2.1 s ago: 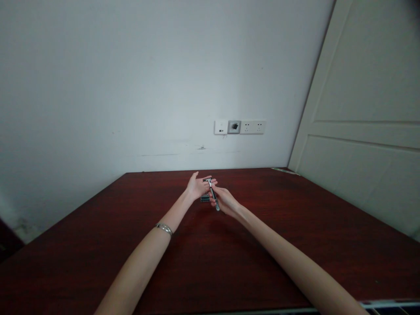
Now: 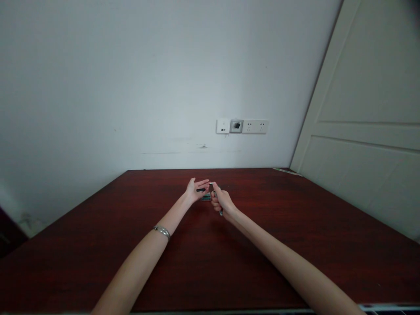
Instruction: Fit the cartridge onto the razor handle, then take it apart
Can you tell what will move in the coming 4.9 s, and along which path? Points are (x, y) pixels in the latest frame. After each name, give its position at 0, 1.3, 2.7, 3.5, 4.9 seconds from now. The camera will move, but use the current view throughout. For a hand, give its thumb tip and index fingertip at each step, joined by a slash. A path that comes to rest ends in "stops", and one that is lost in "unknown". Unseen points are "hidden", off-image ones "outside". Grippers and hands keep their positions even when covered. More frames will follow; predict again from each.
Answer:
silver and black razor handle: (217, 199) (219, 193) (206, 183) (206, 184) (205, 186)
razor blade cartridge: (201, 190) (191, 195) hidden hidden hidden
white toothbrush: (223, 205) (223, 205) (223, 205) (222, 199) (226, 175)
left hand: (196, 178)/(208, 180) (192, 179)/(197, 185) (211, 186)/(210, 184) (211, 188)/(210, 188) (207, 191)/(208, 191)
right hand: (213, 182)/(214, 195) (219, 179)/(213, 190) (221, 177)/(220, 174) (220, 197)/(221, 194) (231, 178)/(220, 172)

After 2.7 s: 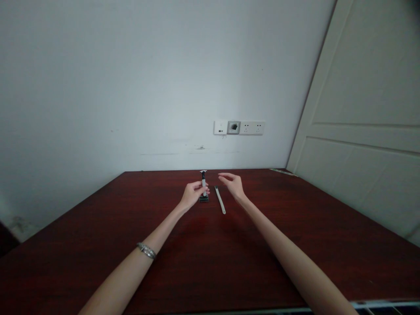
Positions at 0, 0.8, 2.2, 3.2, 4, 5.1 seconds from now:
white toothbrush: (220, 199) (219, 200) (220, 176) (225, 177) (224, 178) (219, 180)
right hand: (219, 178)/(218, 175) (219, 198)/(219, 195) (229, 179)/(218, 173) (232, 180)/(221, 175) (229, 180)/(219, 175) (227, 182)/(218, 176)

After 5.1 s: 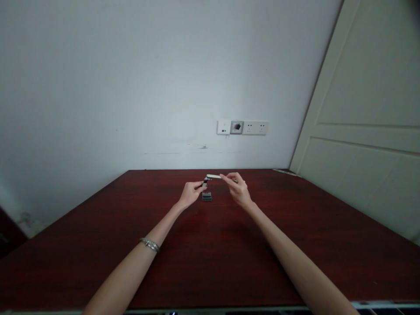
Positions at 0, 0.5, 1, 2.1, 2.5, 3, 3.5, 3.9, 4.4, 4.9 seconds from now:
right hand: (230, 182)/(221, 175) (233, 181)/(224, 175) (234, 180)/(224, 174) (229, 180)/(220, 173) (229, 180)/(220, 174) (231, 179)/(220, 173) (229, 180)/(223, 171) (228, 176)/(224, 170) (225, 175)/(221, 170) (224, 172)/(219, 168)

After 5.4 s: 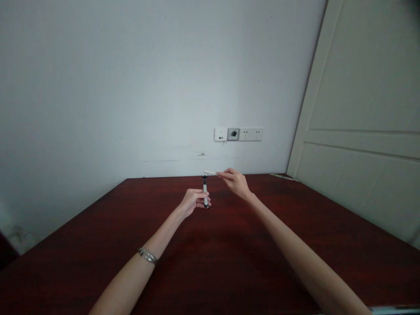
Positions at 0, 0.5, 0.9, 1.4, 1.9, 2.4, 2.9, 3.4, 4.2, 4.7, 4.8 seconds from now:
white toothbrush: (223, 175) (223, 176) (226, 175) (227, 180) (228, 189) (219, 204) (221, 205) (219, 199) (220, 198) (219, 208) (219, 205)
right hand: (221, 177)/(216, 173) (221, 177)/(217, 174) (224, 177)/(219, 174) (226, 182)/(221, 177) (229, 189)/(224, 194) (217, 199)/(215, 205) (218, 197)/(217, 205) (217, 196)/(216, 205) (219, 195)/(217, 203) (216, 199)/(216, 208) (216, 198)/(215, 206)

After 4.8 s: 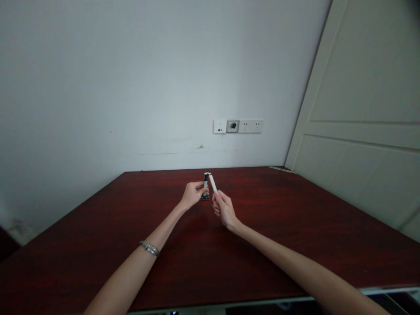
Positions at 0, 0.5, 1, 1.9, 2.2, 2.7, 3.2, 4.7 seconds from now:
white toothbrush: (218, 198) (218, 190) (216, 195) (213, 199) (214, 201) (227, 180) (222, 184) (226, 182)
right hand: (216, 190)/(214, 199) (216, 187)/(214, 195) (214, 190)/(214, 198) (211, 190)/(211, 199) (212, 192)/(213, 201) (227, 180)/(220, 174) (223, 185)/(214, 181) (226, 184)/(218, 181)

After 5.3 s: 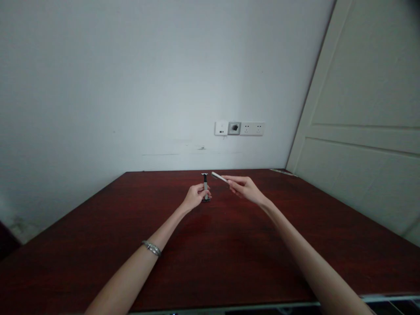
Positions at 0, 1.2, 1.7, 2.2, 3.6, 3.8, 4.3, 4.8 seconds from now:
white toothbrush: (229, 182) (219, 186) (224, 180) (220, 183) (230, 180) (230, 177) (225, 174) (226, 165)
left hand: (210, 191)/(211, 190) (215, 192)/(212, 191) (206, 190)/(203, 189) (209, 190)/(204, 191) (215, 191)/(212, 191) (215, 190)/(213, 190) (213, 190)/(211, 190) (212, 187)/(210, 187)
right hand: (229, 182)/(222, 177) (218, 185)/(214, 177) (222, 180)/(218, 172) (220, 183)/(215, 175) (229, 178)/(226, 172) (226, 177)/(223, 175) (222, 173)/(219, 174) (222, 166)/(221, 167)

